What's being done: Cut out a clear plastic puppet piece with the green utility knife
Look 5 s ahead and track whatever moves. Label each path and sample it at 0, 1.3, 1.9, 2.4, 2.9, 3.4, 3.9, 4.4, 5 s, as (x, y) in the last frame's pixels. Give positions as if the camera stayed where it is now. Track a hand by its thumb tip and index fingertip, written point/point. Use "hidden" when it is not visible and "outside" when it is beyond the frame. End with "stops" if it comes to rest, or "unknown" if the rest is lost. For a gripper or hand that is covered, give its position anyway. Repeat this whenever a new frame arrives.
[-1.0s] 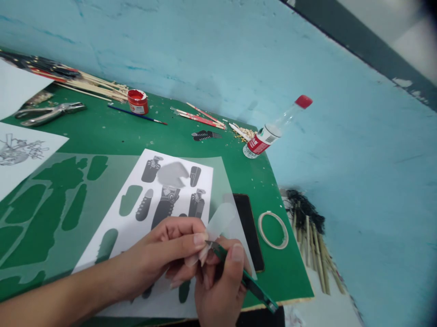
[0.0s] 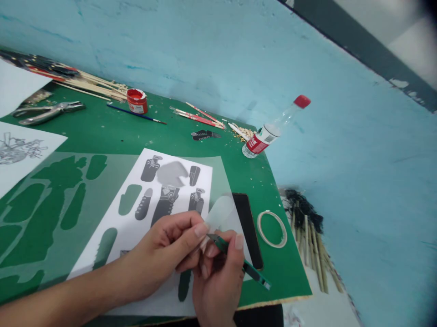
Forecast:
green utility knife: (239, 261) (250, 265) (248, 268) (248, 274) (244, 283) (244, 281) (244, 282) stops
clear plastic puppet piece: (214, 221) (212, 217) (215, 219) (217, 222) (216, 223) (216, 225) (217, 226) (217, 229) (217, 231)
left hand: (217, 220)/(203, 254) (219, 234)/(202, 250) (212, 229)/(199, 246) (213, 231)/(201, 247) (213, 231)/(203, 245) (213, 236)/(202, 244) (213, 233)/(201, 245) (211, 235)/(200, 245) (209, 237)/(199, 247)
right hand: (244, 230)/(209, 260) (256, 234)/(219, 261) (250, 233)/(215, 261) (250, 240)/(213, 266) (234, 247)/(204, 265) (233, 244)/(205, 267) (228, 244)/(204, 271) (238, 246)/(207, 275) (240, 249)/(206, 277)

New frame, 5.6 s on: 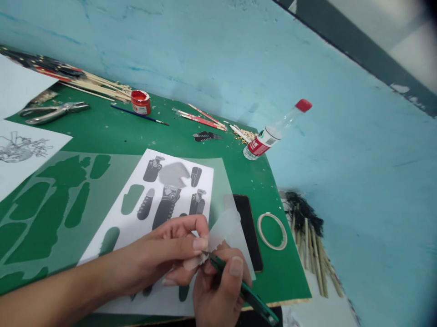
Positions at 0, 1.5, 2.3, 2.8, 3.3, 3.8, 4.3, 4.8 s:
green utility knife: (242, 287) (241, 290) (239, 293) (237, 293) (258, 289) (260, 237) (265, 285) (265, 278)
clear plastic puppet piece: (219, 233) (218, 229) (218, 229) (219, 230) (210, 211) (201, 202) (194, 251) (202, 246)
left hand: (209, 237)/(199, 247) (208, 234)/(198, 247) (210, 236)/(203, 249) (212, 236)/(203, 252) (212, 215)/(198, 236) (218, 205)/(201, 218) (210, 240)/(217, 239) (207, 211)/(210, 237)
right hand: (227, 252)/(202, 283) (225, 258)/(199, 280) (240, 266)/(205, 281) (245, 270)/(205, 286) (283, 273)/(228, 275) (250, 213)/(234, 233) (236, 221)/(221, 242) (224, 230)/(229, 253)

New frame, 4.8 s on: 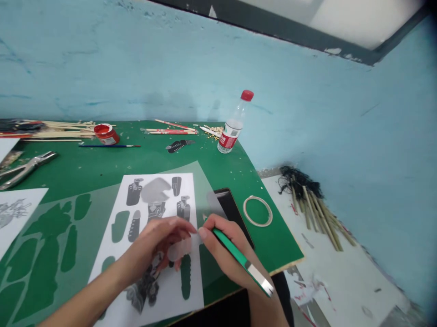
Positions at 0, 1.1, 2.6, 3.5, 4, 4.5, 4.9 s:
green utility knife: (238, 255) (221, 239) (223, 246) (226, 267) (223, 268) (223, 269) (217, 271)
clear plastic puppet piece: (184, 247) (191, 232) (191, 237) (190, 240) (188, 244) stops
left hand: (184, 216)/(197, 236) (190, 228)/(192, 251) (189, 232)/(192, 251) (190, 237)/(193, 257) (188, 238)/(193, 259) (187, 239)/(188, 261) (187, 242)/(189, 262)
right hand: (197, 228)/(210, 245) (215, 210)/(208, 253) (215, 215)/(206, 258) (221, 234)/(199, 265) (221, 241)/(196, 270) (220, 237)/(197, 268) (220, 240)/(194, 273)

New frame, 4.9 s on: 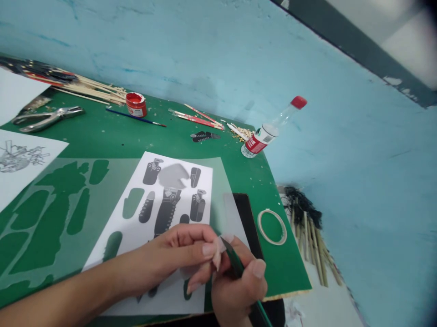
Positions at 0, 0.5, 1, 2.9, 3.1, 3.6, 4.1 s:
clear plastic puppet piece: (216, 248) (216, 247) (216, 249) (217, 257) stops
left hand: (220, 245)/(214, 267) (218, 248)/(214, 267) (218, 247)/(212, 268) (220, 257)/(210, 281) (222, 257)/(209, 281) (220, 255)/(210, 281) (218, 258)/(210, 278)
right hand: (259, 254)/(212, 278) (258, 261)/(208, 276) (260, 259)/(211, 279) (249, 275)/(208, 288) (245, 278)/(203, 286) (252, 276)/(207, 289) (257, 263)/(225, 295)

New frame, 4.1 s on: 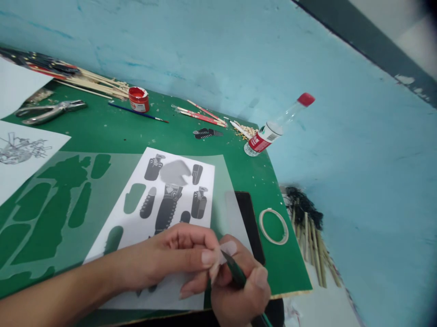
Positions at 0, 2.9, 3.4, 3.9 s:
green utility knife: (249, 290) (241, 294) (240, 295) (254, 292)
clear plastic puppet piece: (220, 255) (222, 255) (222, 256) (219, 241)
left hand: (220, 256)/(211, 276) (225, 256)/(214, 278) (222, 255)/(213, 280) (227, 235)/(211, 258)
right hand: (259, 262)/(225, 293) (239, 293)/(198, 276) (245, 293)/(208, 282) (276, 284)/(227, 288)

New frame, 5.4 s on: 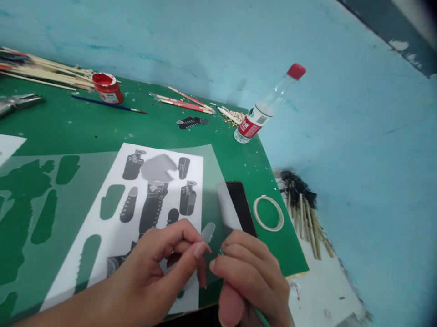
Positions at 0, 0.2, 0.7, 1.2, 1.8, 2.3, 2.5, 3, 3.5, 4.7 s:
green utility knife: (247, 296) (238, 295) (230, 288) (229, 289) (226, 291) (225, 293) (226, 293) (223, 294) (223, 292) (276, 287)
clear plastic puppet piece: (204, 239) (205, 239) (206, 240) (207, 241) (205, 240) (201, 235) (200, 236) (200, 237) (200, 238) (205, 254)
left hand: (206, 240)/(201, 269) (205, 240)/(203, 263) (202, 243)/(205, 260) (199, 243)/(203, 260) (201, 244)/(204, 262) (202, 238)/(213, 260) (202, 240)/(216, 258) (201, 244)/(217, 259) (203, 244)/(216, 260) (200, 232)/(204, 258)
right hand: (217, 312)/(211, 275) (189, 290)/(196, 263) (197, 275)/(196, 257) (205, 274)/(201, 260) (203, 270)/(199, 261) (191, 276)/(194, 255) (194, 282)/(197, 256) (195, 279)/(195, 258) (203, 281)/(194, 259) (264, 292)/(220, 258)

